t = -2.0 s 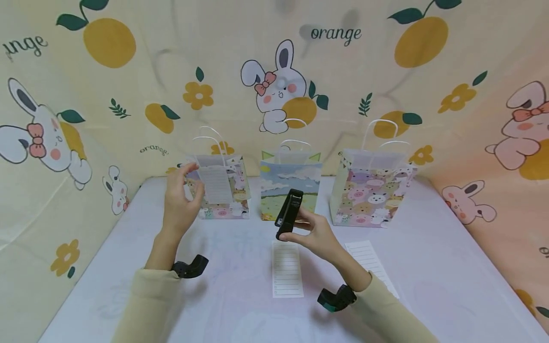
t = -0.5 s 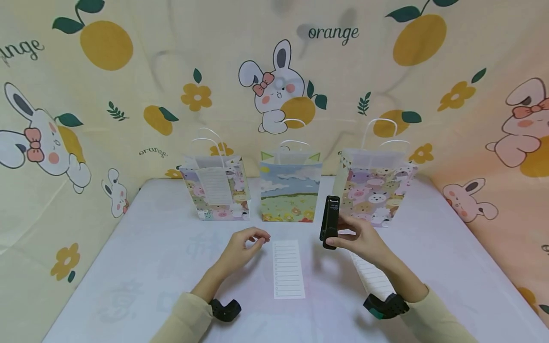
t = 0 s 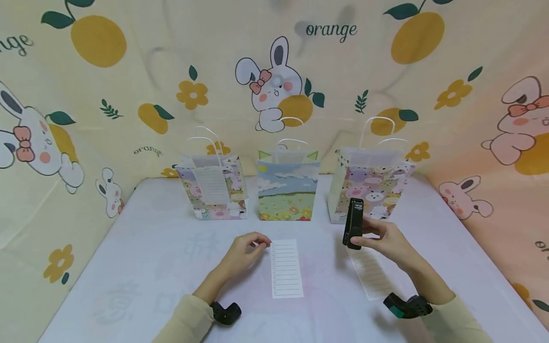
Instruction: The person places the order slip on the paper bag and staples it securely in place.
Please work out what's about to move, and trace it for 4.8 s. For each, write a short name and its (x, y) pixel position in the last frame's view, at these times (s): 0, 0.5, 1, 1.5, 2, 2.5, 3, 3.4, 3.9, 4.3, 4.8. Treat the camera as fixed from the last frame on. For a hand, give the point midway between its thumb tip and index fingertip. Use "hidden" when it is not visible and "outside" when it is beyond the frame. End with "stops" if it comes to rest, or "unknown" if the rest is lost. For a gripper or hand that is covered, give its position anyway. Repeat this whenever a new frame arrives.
black stapler: (353, 224) (376, 229) (366, 245) (341, 261) (332, 267) stops
white lined order slip: (287, 269) (287, 269) (287, 269) (287, 269) (287, 269) (287, 267) (286, 261) (288, 253) stops
left hand: (274, 244) (274, 244) (274, 244) (282, 243) (282, 246) (281, 244) (281, 237) (283, 231) stops
right hand: (358, 227) (384, 230) (376, 244) (351, 258) (339, 263) (336, 263) (338, 267) (338, 267) (340, 267) (343, 255) (339, 238)

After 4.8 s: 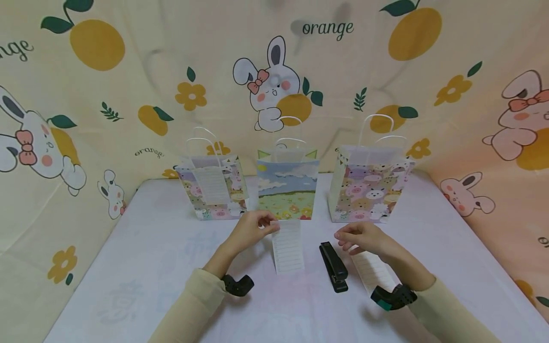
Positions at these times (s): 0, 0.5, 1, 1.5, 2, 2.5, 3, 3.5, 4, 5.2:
white lined order slip: (288, 248) (288, 241) (290, 234) (293, 229) (293, 225) (291, 221) (292, 211) (291, 200) (290, 192) (290, 188)
left hand: (284, 226) (286, 222) (288, 217) (290, 212) (290, 210) (288, 203) (287, 193) (285, 184) (286, 178) (287, 172)
right hand: (339, 237) (334, 226) (326, 216) (314, 209) (311, 206) (309, 200) (311, 186) (314, 175) (312, 165) (308, 163)

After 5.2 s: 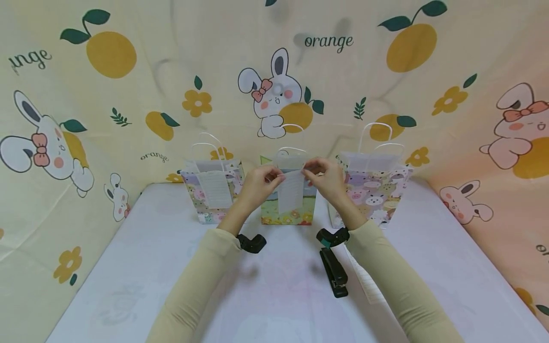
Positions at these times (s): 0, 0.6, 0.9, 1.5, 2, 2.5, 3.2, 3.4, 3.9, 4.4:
left hand: (289, 177) (289, 177) (284, 177) (280, 170) (283, 168) stops
right hand: (309, 169) (308, 169) (308, 169) (308, 168) (308, 168) (308, 168) (308, 170) (311, 170) (319, 179) (325, 215)

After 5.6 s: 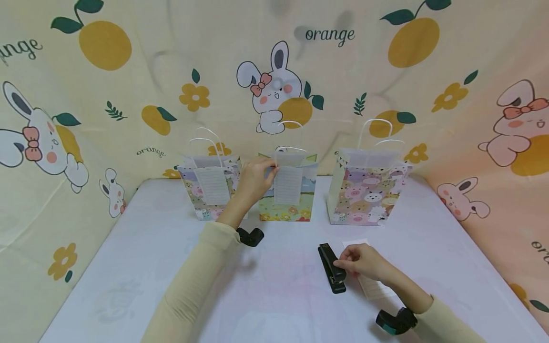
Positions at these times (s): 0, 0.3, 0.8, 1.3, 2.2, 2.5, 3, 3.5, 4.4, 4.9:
black stapler: (332, 268) (332, 268) (331, 268) (329, 268) (330, 266) (328, 259) (324, 246) (324, 225) (316, 196) (315, 181)
right hand: (342, 265) (340, 267) (335, 268) (332, 266) (333, 266) (331, 261) (327, 250) (328, 231) (319, 204) (317, 189)

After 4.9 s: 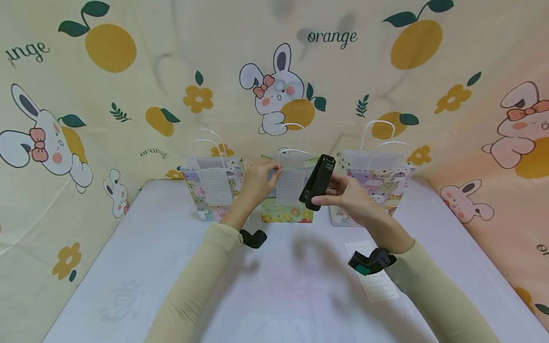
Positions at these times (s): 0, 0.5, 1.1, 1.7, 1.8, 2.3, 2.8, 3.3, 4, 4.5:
black stapler: (317, 182) (311, 171) (307, 166) (302, 165) (302, 164) (297, 167) stops
right hand: (319, 190) (311, 179) (306, 173) (301, 171) (301, 171) (297, 173) stops

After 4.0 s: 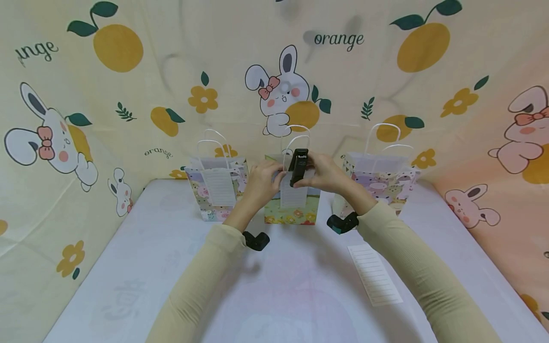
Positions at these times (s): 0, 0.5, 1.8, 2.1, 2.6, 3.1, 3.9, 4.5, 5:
black stapler: (298, 167) (298, 166) (298, 165) (297, 165) (296, 165) (296, 163) (302, 168) (314, 169) (323, 181)
left hand: (291, 172) (291, 172) (297, 177) (296, 176) (296, 176) (295, 175) (294, 173) (288, 166) (278, 167)
right hand: (301, 174) (300, 173) (298, 173) (298, 173) (297, 173) (297, 172) (303, 173) (310, 176) (318, 187)

